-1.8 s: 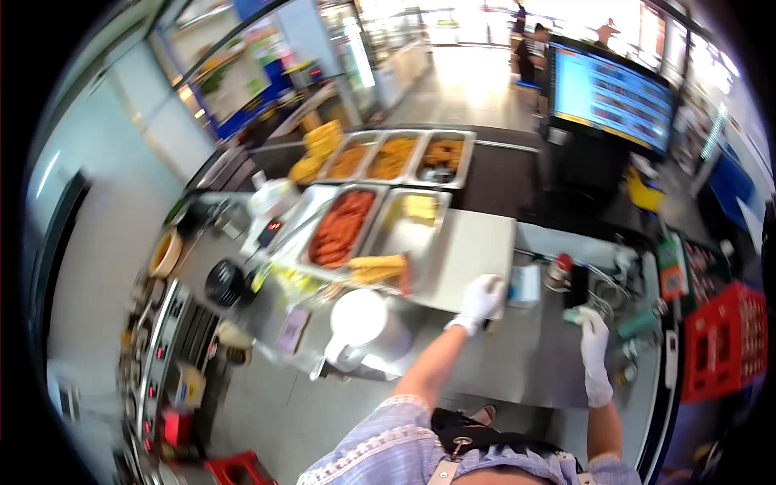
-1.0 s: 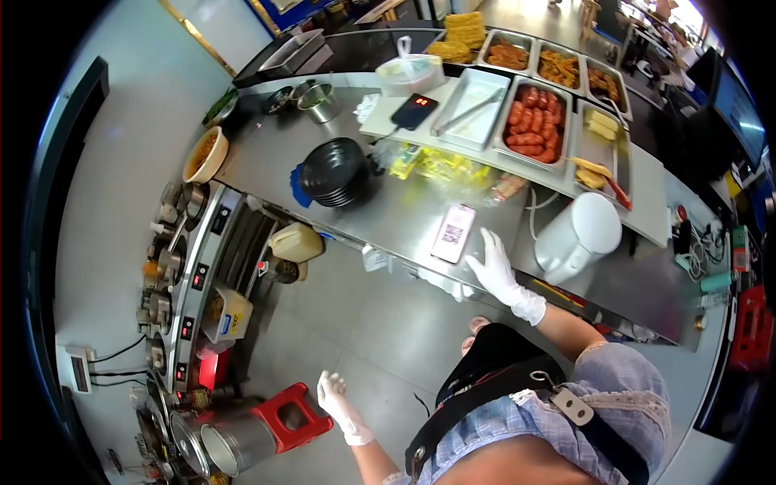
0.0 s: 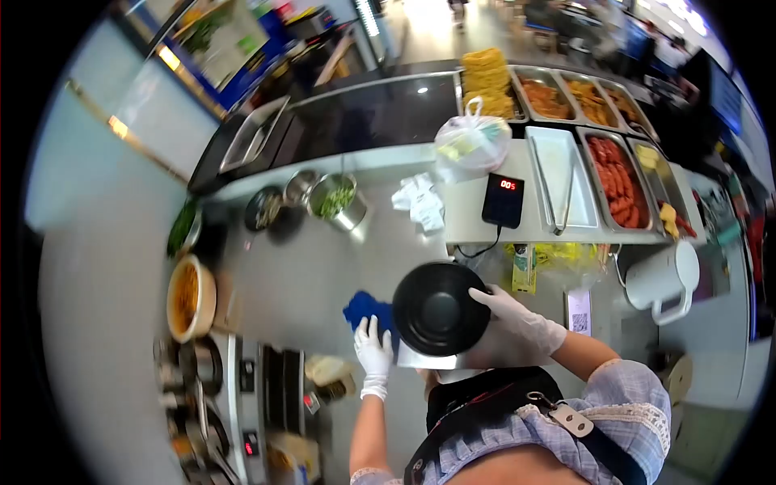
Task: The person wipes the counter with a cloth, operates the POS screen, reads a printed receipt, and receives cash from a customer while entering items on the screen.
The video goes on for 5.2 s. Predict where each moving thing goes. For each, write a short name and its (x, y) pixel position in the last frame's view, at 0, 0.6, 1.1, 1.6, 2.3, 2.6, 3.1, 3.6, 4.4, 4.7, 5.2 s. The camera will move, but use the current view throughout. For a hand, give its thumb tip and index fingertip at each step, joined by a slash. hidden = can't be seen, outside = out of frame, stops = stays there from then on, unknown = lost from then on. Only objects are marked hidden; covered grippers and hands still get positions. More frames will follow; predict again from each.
blue cleaning cloth: (369, 314) (342, 276) (341, 275) (339, 273) (339, 271) (338, 268) (338, 271) (335, 271) (313, 250) (378, 268) (451, 307)
white plastic bag with takeout container: (472, 144) (474, 149) (475, 149) (427, 110) (382, 94) (380, 98) (379, 99) (443, 10) stops
left hand: (388, 332)/(374, 317) (351, 289)/(342, 271) (349, 287)/(339, 270) (348, 286)/(339, 270) (349, 287)/(340, 269) (346, 282)/(339, 267) (350, 287)/(341, 270) (349, 287)/(338, 270) (324, 262)/(315, 249) (380, 287)/(380, 269) (453, 339)/(441, 314)
right hand: (471, 291)/(480, 285) (485, 109)/(486, 86) (466, 104)/(470, 106) (404, 52)/(411, 54) (363, 61)/(368, 59) (361, 63)/(365, 63) (361, 61)/(367, 57) (346, 70)/(353, 72) (495, 240)/(492, 247) (524, 299)/(525, 289) (559, 398)/(552, 396)

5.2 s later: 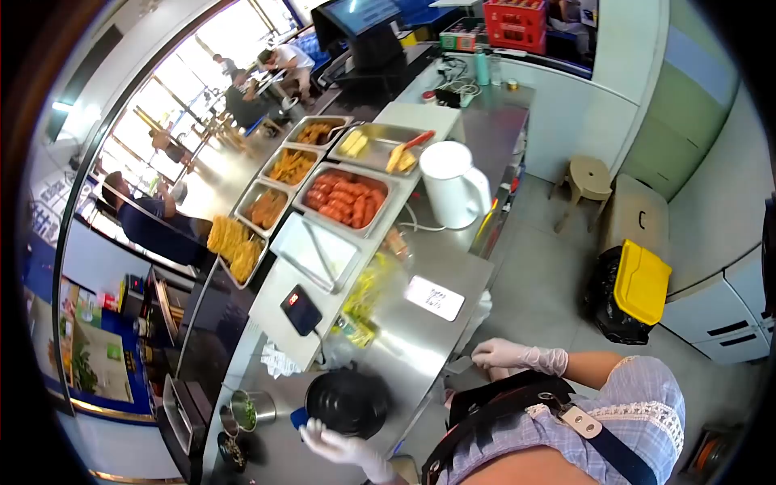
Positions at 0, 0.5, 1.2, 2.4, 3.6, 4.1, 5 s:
left hand: (321, 431)/(303, 425) (505, 244)/(507, 234) (518, 133)/(519, 131) (430, 111)/(426, 113) stops
right hand: (474, 359)/(474, 361) (572, 261)/(565, 260) (567, 134)/(563, 138) outside outside (393, 18)/(389, 14) (391, 27)/(387, 22)

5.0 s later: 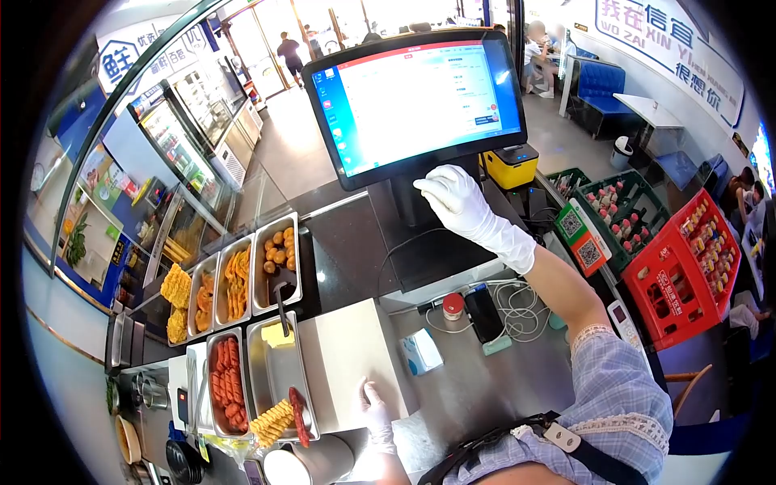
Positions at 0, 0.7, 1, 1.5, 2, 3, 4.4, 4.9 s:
right hand: (429, 195)/(420, 183) (431, 202)/(421, 191) (418, 206)/(411, 196) (392, 206)/(387, 194) (385, 205)/(382, 195) (417, 203)/(410, 191) (430, 123)/(408, 57) (422, 61)/(409, 18)

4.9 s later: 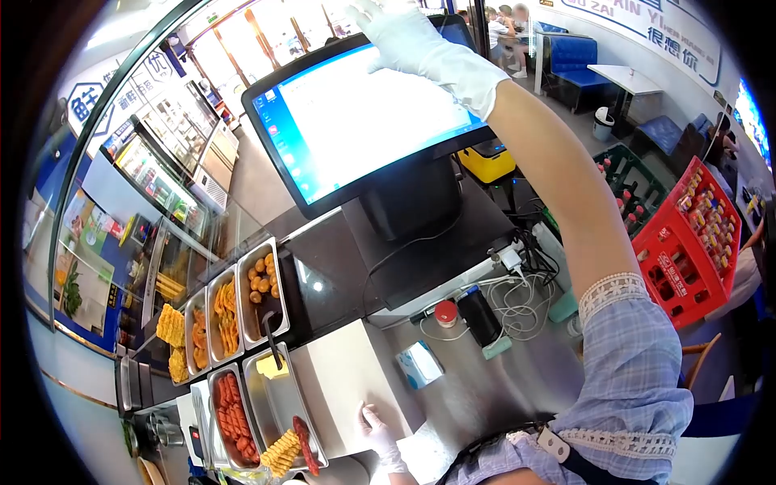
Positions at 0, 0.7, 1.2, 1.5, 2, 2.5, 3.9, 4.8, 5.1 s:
right hand: (370, 62)/(348, 17) (463, 160)/(455, 137) (399, 112)/(404, 43) (383, 98)/(352, 42) (387, 89)/(376, 27) (386, 106)/(348, 37) (453, 149)/(440, 125) (506, 262)/(501, 252) (489, 303)/(485, 296)

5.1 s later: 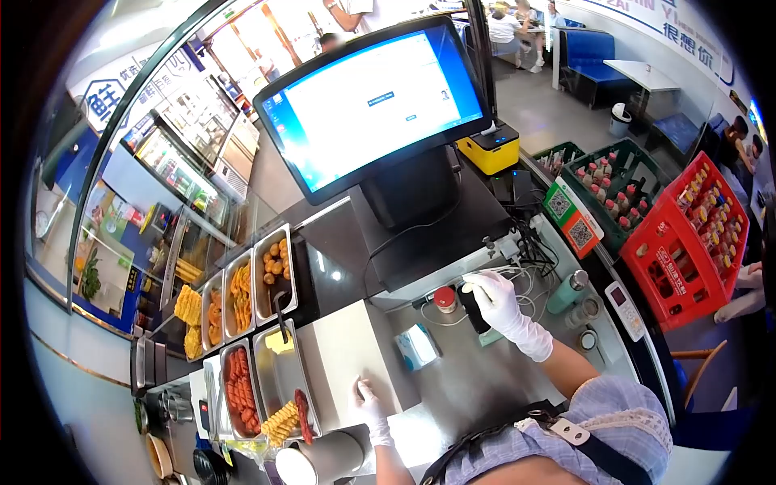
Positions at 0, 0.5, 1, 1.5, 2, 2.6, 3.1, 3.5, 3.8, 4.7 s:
printed paper receipt: (489, 129) (489, 129) (489, 129) (489, 129) (489, 129) (489, 129) (489, 129) (479, 117) (479, 119) (492, 170)
left hand: (360, 383)/(359, 377) (362, 383)/(359, 376) (361, 383)/(359, 377) (360, 383)/(359, 377) (360, 383)/(359, 376) (362, 382)/(360, 376) (364, 381)/(357, 377) (371, 371)/(365, 367) (372, 371)/(367, 370) (368, 379)/(362, 374)
right hand: (473, 286)/(469, 278) (466, 302)/(461, 295) (460, 306)/(455, 302) (462, 311)/(456, 305) (489, 267)/(484, 260) (508, 224)/(504, 216) (508, 121)/(508, 117) (482, 110)/(487, 106) (476, 112)/(483, 107) (496, 185)/(491, 178)

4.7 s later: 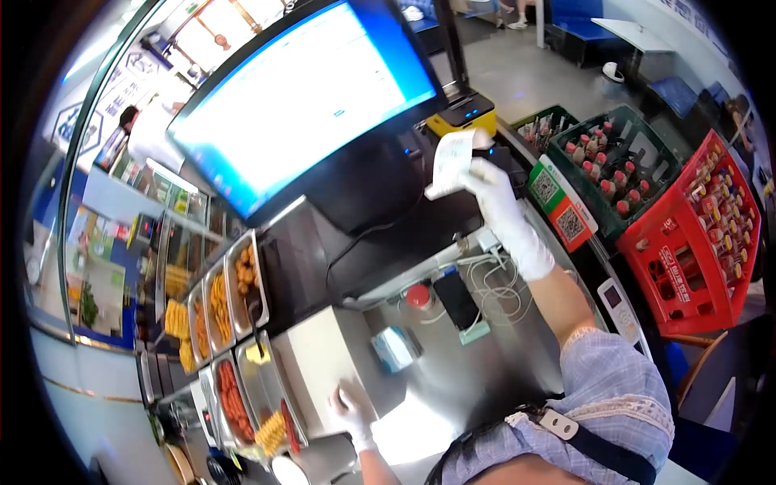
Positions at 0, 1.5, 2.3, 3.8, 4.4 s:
printed paper receipt: (451, 162) (288, 480) (322, 449) (330, 398) hidden
left hand: (342, 391)/(337, 385) (253, 469)/(256, 458) (286, 436)/(292, 424) (331, 401)/(339, 388) (326, 382)/(337, 397)
right hand: (460, 179)/(453, 170) (326, 476)/(312, 461) (352, 442)/(346, 435) (338, 388)/(334, 381) (293, 257)/(271, 240)

